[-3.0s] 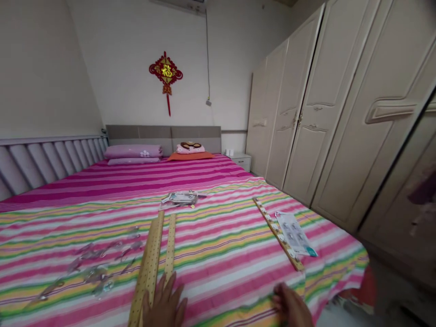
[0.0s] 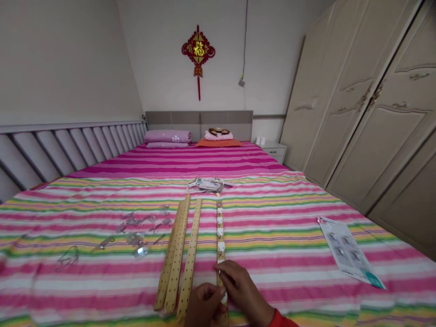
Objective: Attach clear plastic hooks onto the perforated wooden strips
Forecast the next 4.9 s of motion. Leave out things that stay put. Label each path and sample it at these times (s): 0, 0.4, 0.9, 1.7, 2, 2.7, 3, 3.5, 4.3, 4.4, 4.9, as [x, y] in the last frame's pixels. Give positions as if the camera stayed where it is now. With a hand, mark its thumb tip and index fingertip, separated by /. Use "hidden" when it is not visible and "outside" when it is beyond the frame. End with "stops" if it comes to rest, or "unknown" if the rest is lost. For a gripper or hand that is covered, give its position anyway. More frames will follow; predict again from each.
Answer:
perforated wooden strip: [221, 253] [221, 253] [221, 251] [218, 242] stops
plastic hook with white backing: [224, 297] [218, 293] hidden hidden hidden hidden hidden [152, 247] [113, 257] [113, 257] [113, 252]
plastic hook with white backing: [221, 269] [223, 265] [223, 269] hidden hidden [243, 252] [233, 272] [222, 257] [134, 247] [136, 246] [127, 253]
plastic hook with white backing: [221, 246] [221, 246] [221, 246] [221, 246] [219, 244] [220, 250] [221, 253] [146, 239] [110, 254] [110, 253] hidden
plastic hook with white backing: [220, 232] [220, 232] [220, 232] [220, 231] [219, 228] [226, 248] [221, 269] [206, 260] hidden hidden hidden
left hand: [225, 286]/[222, 298] [216, 268]/[214, 289] [221, 287]/[218, 275] [224, 248]/[219, 251] [221, 249]/[214, 257] [224, 253]/[225, 256] [222, 245]/[221, 253] [143, 239]/[146, 249] [108, 257]/[110, 252] [108, 256]/[110, 251] [110, 256]/[107, 255]
right hand: [221, 275]/[212, 270] [224, 263]/[223, 258] [230, 264]/[225, 260] [219, 231]/[219, 232] [219, 224]/[221, 231] [236, 240]/[233, 246] [232, 257]/[228, 264] [208, 245]/[211, 256] [121, 239]/[125, 243] [123, 238]/[126, 242] [114, 246]/[117, 249]

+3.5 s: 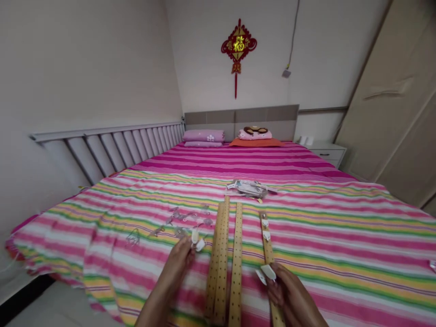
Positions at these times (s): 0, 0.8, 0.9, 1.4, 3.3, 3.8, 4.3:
plastic hook with white backing: [200, 245] [166, 244] [166, 244] [165, 240] hidden hidden hidden
plastic hook with white backing: [268, 272] [174, 239] [176, 238] [168, 242] hidden hidden hidden
plastic hook with white backing: [195, 236] [159, 241] [159, 239] hidden hidden hidden hidden
plastic hook with white backing: [266, 235] [266, 235] [266, 235] [266, 235] [266, 235] [266, 233] [258, 222]
left hand: [194, 236]/[195, 246] [162, 244]/[162, 239] [162, 243]/[162, 238] [163, 243]/[160, 242] [216, 233]/[215, 231] [267, 239]/[269, 238] [258, 219]/[258, 223]
right hand: [264, 261]/[267, 274] [175, 232]/[177, 236] [176, 231]/[177, 235] [169, 237]/[170, 240] [267, 221]/[269, 223] [264, 223]/[263, 224] [270, 214]/[270, 220]

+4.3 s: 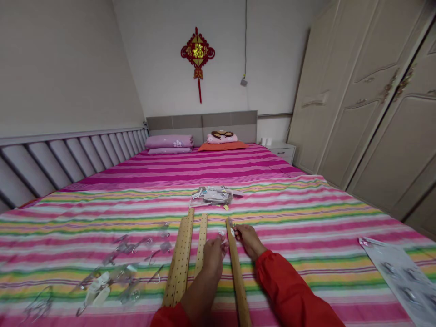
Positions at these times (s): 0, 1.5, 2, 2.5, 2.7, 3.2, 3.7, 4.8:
plastic hook with white backing: [222, 237] [146, 226] [147, 227] stops
plastic hook with white backing: [234, 232] [164, 230] [168, 227] hidden hidden hidden hidden hidden
clear plastic hook: [230, 222] [230, 222] [230, 222] [228, 225] [227, 225] [228, 216] [203, 279] hidden
left hand: [222, 233]/[223, 238] [142, 229]/[147, 228] [155, 230]/[156, 235] [219, 300]/[223, 266] [243, 317]/[245, 294] [240, 309]/[246, 295] [198, 293]/[202, 257] [180, 216]/[177, 215]
right hand: [234, 224]/[236, 231] [172, 231]/[168, 236] [167, 240]/[167, 244] [228, 230]/[225, 225] [227, 228]/[225, 228] [229, 211]/[231, 216] [199, 271]/[199, 274] unknown

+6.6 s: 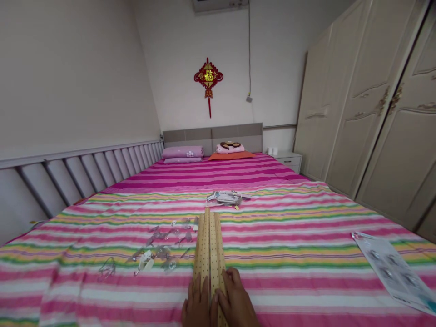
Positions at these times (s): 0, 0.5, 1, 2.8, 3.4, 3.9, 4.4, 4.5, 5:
perforated wooden strip: [221, 261] [224, 268] [224, 268] hidden [254, 265] stops
plastic hook with white backing: [193, 221] [193, 221] [193, 221] [193, 221] [195, 226] [195, 220] [220, 250] [232, 261] [266, 301]

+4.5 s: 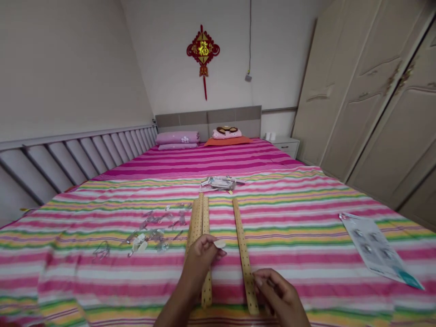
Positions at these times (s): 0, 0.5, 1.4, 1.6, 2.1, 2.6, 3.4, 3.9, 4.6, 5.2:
plastic hook with white backing: [219, 243] [250, 277] [261, 295] [255, 292] [253, 289] stops
left hand: [222, 242]/[218, 243] [244, 268]/[241, 270] [252, 290]/[252, 289] [247, 287]/[245, 286] [251, 300]/[248, 295] [258, 310]/[255, 304] [246, 300]/[247, 286] [251, 299]/[250, 285] [251, 301]/[249, 286] [252, 295]/[250, 288]
right hand: [257, 276]/[253, 279] [260, 293]/[258, 279] [270, 293]/[263, 284] [269, 297]/[263, 291] [260, 288]/[258, 295] [255, 285]/[256, 284] [254, 280]/[255, 281] [253, 279]/[255, 283] [253, 281]/[256, 288] [258, 298]/[254, 290]

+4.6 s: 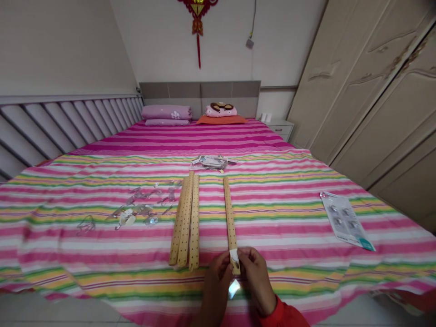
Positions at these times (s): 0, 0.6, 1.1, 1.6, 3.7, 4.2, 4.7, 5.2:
plastic hook with white backing: [234, 257] [234, 256] [235, 256] [233, 255] [228, 248] stops
plastic hook with white backing: hidden hidden hidden hidden [123, 221] [126, 220] [164, 236] [229, 261]
left hand: [234, 264]/[233, 252] [235, 259]/[234, 254] [235, 258]/[232, 249] [232, 257]/[231, 248] [131, 224]/[131, 222] [131, 222]/[129, 225] [162, 242]/[163, 238] [218, 259]/[229, 259]
right hand: [237, 248]/[239, 254] [240, 262]/[237, 255] [240, 264]/[237, 257] [239, 266]/[234, 256] unknown

